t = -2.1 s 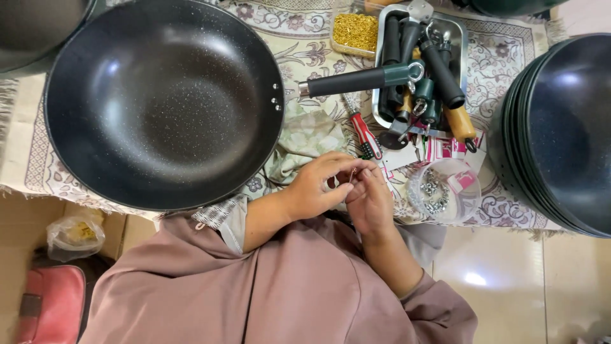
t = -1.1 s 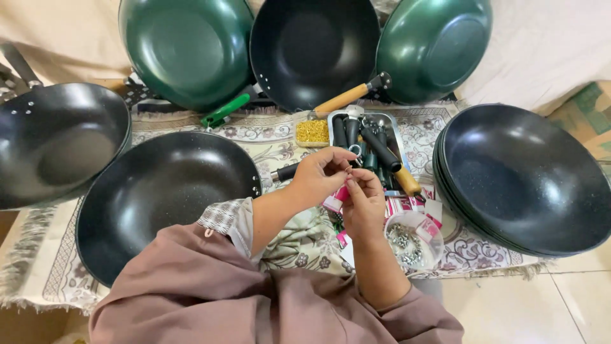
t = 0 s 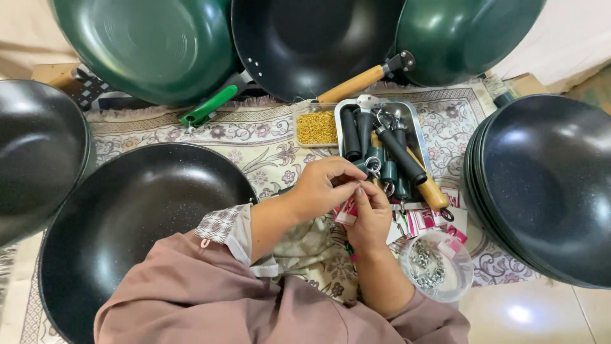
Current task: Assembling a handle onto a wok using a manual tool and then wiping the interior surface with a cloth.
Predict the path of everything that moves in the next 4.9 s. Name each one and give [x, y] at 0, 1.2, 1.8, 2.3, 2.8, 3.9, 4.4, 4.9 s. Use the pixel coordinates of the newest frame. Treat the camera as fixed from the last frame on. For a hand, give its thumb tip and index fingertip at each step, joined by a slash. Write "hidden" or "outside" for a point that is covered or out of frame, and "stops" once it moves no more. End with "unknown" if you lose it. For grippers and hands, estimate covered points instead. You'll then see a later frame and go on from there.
black speckled wok with dark handle: [148, 234] [147, 225] [146, 222] [146, 219] [144, 224] [143, 222] [142, 223] [142, 230]
pink and white hang tag: [347, 213] [392, 236] [364, 223] [363, 220] [363, 230] [362, 231] [368, 236] [362, 244]
left hand: [355, 184]/[364, 176] [345, 211]/[360, 189] [351, 210]/[360, 191] [355, 208]/[363, 191] [372, 200]/[369, 198] [369, 212]/[371, 198] [374, 212]/[384, 201] [376, 219]/[381, 220]
right hand: [359, 190]/[358, 185] [392, 216]/[394, 211] [383, 200]/[381, 205] [383, 200]/[380, 201] [372, 210]/[375, 204] [372, 209]/[375, 200] [376, 217]/[380, 206] [372, 234]/[376, 227]

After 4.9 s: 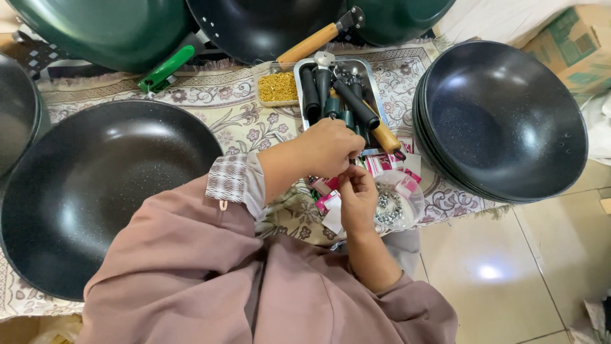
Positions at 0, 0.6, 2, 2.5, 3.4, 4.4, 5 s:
black speckled wok with dark handle: [113, 196] [108, 194] [98, 205] [94, 207] [99, 211] stops
left hand: [345, 156]/[349, 156] [344, 158]/[350, 167] [346, 163]/[350, 164] [344, 168]/[352, 168] [344, 173]/[347, 172] stops
right hand: [342, 173]/[346, 167] [357, 173]/[355, 169] [355, 173]/[354, 170] [354, 168]/[376, 167] [343, 175]/[345, 169] [351, 175]/[351, 175] [351, 174]/[352, 173]

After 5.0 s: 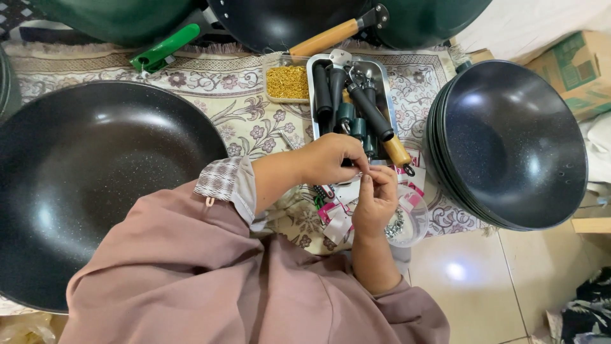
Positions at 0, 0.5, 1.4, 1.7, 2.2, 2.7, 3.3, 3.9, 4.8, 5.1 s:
black speckled wok with dark handle: [101, 191] [102, 190] [103, 189] [103, 189] [103, 187] [104, 186] [107, 187] [112, 177] stops
pink and white hang tag: [347, 192] [347, 192] [346, 194] [345, 194] [345, 194] [345, 194] [351, 191] [363, 181] [353, 172] [353, 172]
left hand: [357, 171]/[364, 173] [355, 171]/[370, 166] [355, 171]/[371, 161] [355, 170]/[373, 163] [355, 168]/[380, 161] [356, 172]/[386, 168] [359, 173]/[386, 172] [343, 193]/[350, 188] [277, 271]/[283, 255] [250, 276]/[256, 264]
right hand: [364, 175]/[364, 174] [362, 173]/[365, 173] [359, 173]/[362, 176] [360, 173]/[361, 176] [361, 172]/[361, 177] [361, 176]/[361, 181] [366, 182]/[364, 184] [379, 192]/[382, 189] [296, 238]/[295, 231] [292, 228]/[290, 220]

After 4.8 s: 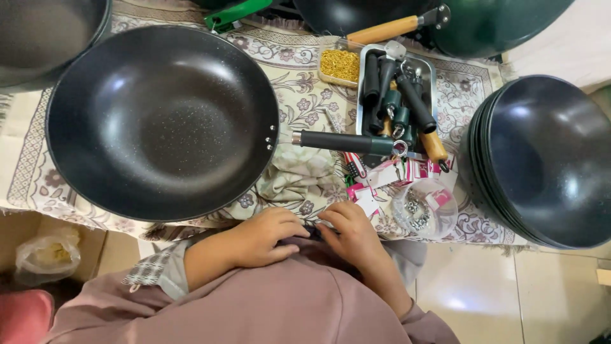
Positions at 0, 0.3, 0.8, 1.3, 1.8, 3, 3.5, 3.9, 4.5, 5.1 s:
black speckled wok with dark handle: [162, 124] [162, 124] [162, 124] [166, 133] [185, 137] [205, 143] stops
pale green wiping cloth: [301, 174] [301, 174] [301, 174] [307, 183] [327, 171] [142, 143] [241, 189] [211, 105] [234, 191] [194, 77]
left hand: [297, 249]/[306, 235] [277, 244]/[284, 234] [146, 213]/[147, 203] [75, 180]/[15, 154] [106, 193]/[67, 158] [108, 186]/[77, 148] [92, 185]/[74, 147] [107, 186]/[80, 149] [106, 184]/[81, 148] [109, 185]/[76, 147]
right hand: [319, 223]/[320, 216] [316, 213]/[316, 205] [290, 197]/[292, 148] [322, 199]/[319, 178] [343, 180]/[346, 155] [166, 180]/[124, 137] [256, 201]/[239, 185] [231, 130]/[203, 102] [238, 208]/[231, 199] [193, 107]/[172, 76]

